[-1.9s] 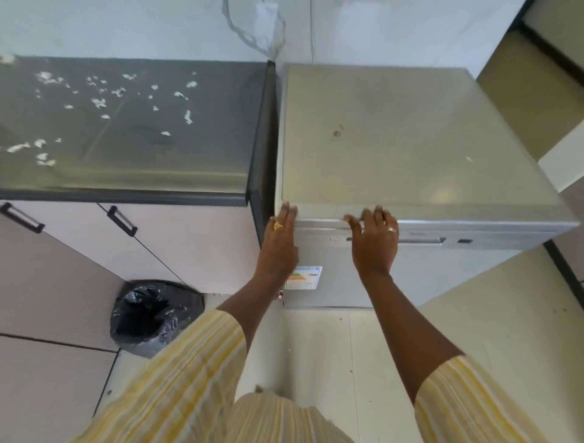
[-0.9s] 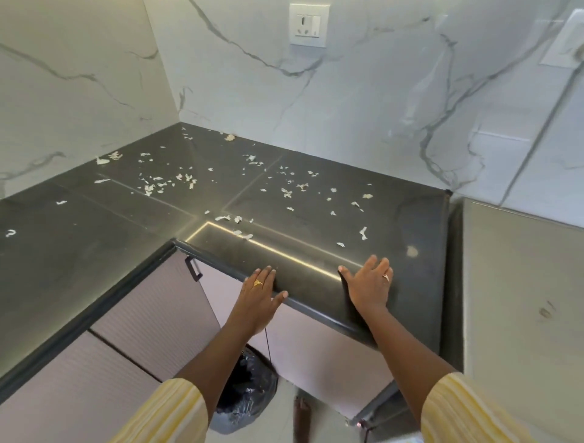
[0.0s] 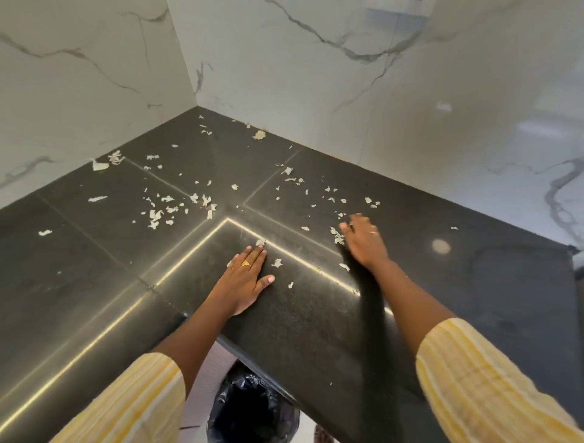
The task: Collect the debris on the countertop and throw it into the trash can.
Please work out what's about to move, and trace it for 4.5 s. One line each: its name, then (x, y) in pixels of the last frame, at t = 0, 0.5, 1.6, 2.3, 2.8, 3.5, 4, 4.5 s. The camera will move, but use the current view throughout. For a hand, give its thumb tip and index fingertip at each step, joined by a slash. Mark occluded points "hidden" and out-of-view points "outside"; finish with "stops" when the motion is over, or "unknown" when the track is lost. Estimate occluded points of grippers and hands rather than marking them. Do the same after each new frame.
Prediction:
white paper scraps: (336, 235) (309, 242) (309, 242) (287, 227) (279, 220) (260, 211) (260, 215) (254, 226)
left hand: (270, 274)/(263, 246) (264, 259)/(256, 226) (244, 244)/(233, 224) (223, 236)/(217, 221) (202, 229)/(191, 219) (213, 228)/(200, 216) (210, 226)/(202, 215) (208, 227)/(203, 218)
right hand: (343, 224)/(349, 218) (436, 266)/(452, 284) (329, 188)/(340, 185) (261, 281)/(289, 229) (230, 227)/(263, 201) (258, 178)/(260, 177) (258, 211)/(271, 195) (264, 227)/(254, 226)

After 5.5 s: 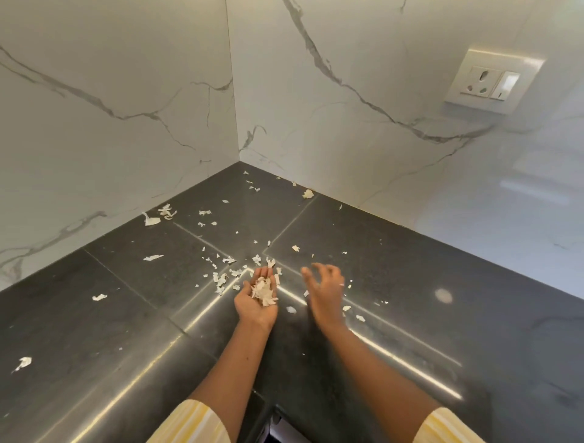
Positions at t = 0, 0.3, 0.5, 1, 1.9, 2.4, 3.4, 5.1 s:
white paper scraps: (263, 290) (214, 288) (190, 286) (157, 281) (165, 277) (208, 296) outside hidden
left hand: (249, 283)/(262, 268) (200, 283)/(213, 264) (176, 281)/(189, 264) (142, 281)/(155, 262) (149, 277)/(160, 260) (195, 288)/(209, 269) outside outside
right hand: (303, 269)/(309, 266) (319, 294)/(353, 289) (251, 299)/(300, 274) (189, 286)/(235, 244) (206, 276)/(203, 276) (244, 284)/(243, 280) outside outside

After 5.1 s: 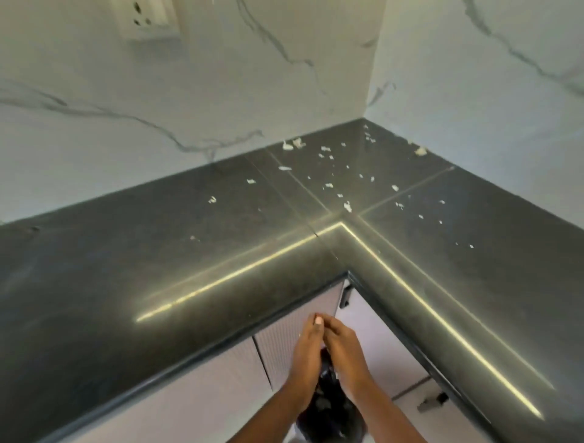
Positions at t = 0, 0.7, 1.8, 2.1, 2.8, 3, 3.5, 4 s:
white paper scraps: (296, 144) (296, 144) (296, 144) (296, 144) (296, 144) (296, 144) (296, 144) (334, 195)
left hand: (324, 320)/(328, 315) (228, 193)/(200, 193) (297, 171)/(275, 169) (348, 183)/(335, 171) (371, 203)/(381, 193) (370, 190)/(375, 180) (342, 168)/(335, 156) (341, 172)/(331, 157)
right hand: (316, 324)/(309, 317) (293, 224)/(300, 211) (418, 194)/(443, 207) (372, 171)/(378, 170) (439, 193)/(468, 205) (388, 178)/(400, 177) (456, 170)/(481, 177) (415, 149)/(433, 151)

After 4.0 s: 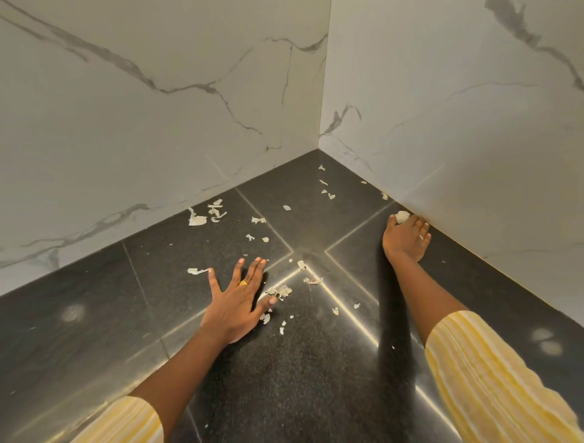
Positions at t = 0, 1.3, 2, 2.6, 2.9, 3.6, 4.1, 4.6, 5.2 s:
white paper scraps: (276, 294) (305, 233) (290, 280) (290, 280) (290, 280) (293, 293) (300, 315) (282, 319) (257, 322)
left hand: (274, 295)/(260, 256) (233, 203)/(228, 189) (229, 232)/(231, 212) (208, 242)/(200, 224) (224, 248)/(213, 231) (242, 273)/(231, 254) (236, 299)/(229, 270) (244, 302)/(233, 274) (191, 303)/(223, 286)
right hand: (395, 216)/(421, 216) (313, 172)/(320, 160) (327, 204)/(324, 190) (298, 204)/(295, 190) (266, 241)/(254, 236) (313, 251)/(306, 242) (430, 267)/(445, 258) (288, 297)/(294, 273) (249, 326)/(256, 307)

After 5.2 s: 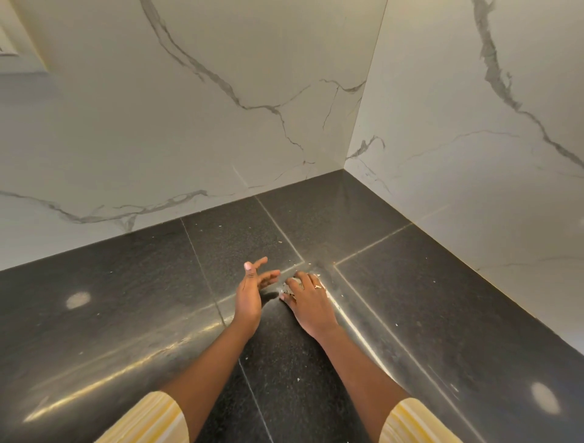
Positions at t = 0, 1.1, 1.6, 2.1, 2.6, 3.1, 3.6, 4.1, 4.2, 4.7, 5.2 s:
white paper scraps: (290, 290) (281, 314) (240, 305) (215, 296) (200, 297) (216, 311) (217, 334) (225, 342) (228, 340) (251, 354) (286, 420)
left hand: (247, 262)/(267, 257) (271, 298)/(286, 290) (233, 290)/(244, 272) (206, 285)/(216, 265) (193, 286)/(202, 266) (207, 297)/(216, 278) (206, 319)/(215, 298) (214, 327)/(224, 306) (216, 327)/(227, 305) (238, 339)/(252, 317) (272, 393)/(289, 373)
right hand: (282, 293)/(287, 282) (267, 302)/(278, 281) (329, 280)/(347, 266) (299, 285)/(287, 273) (269, 259)/(258, 251) (328, 320)/(343, 283) (275, 330)/(291, 291) (284, 331)/(277, 317) (295, 338)/(281, 319) (311, 366)/(300, 338) (318, 415)/(314, 404)

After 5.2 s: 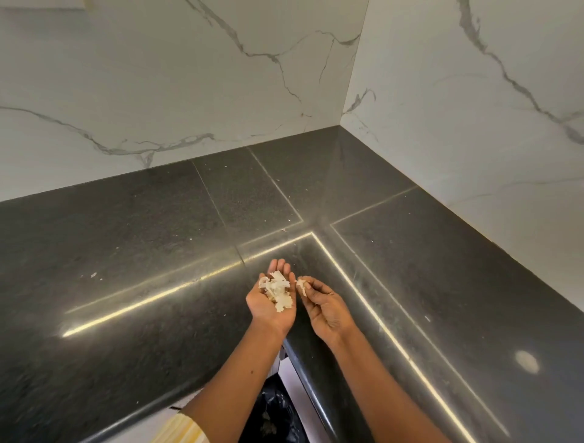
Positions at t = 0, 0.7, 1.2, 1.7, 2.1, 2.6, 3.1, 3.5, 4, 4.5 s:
white paper scraps: (276, 290) (241, 423) outside (265, 430) (266, 429) (266, 429) (266, 429) (266, 429) hidden hidden
left hand: (266, 274)/(279, 258) (230, 385)/(239, 391) outside (246, 421)/(255, 430) (235, 439)/(253, 442) (229, 436)/(256, 432) (258, 362)/(279, 361) (263, 346)/(279, 342) stops
right hand: (301, 290)/(298, 280) (259, 409)/(254, 404) outside outside outside outside/(257, 441) (325, 332)/(325, 309) (381, 250)/(400, 240) (309, 285)/(294, 263) (302, 191)/(308, 182)

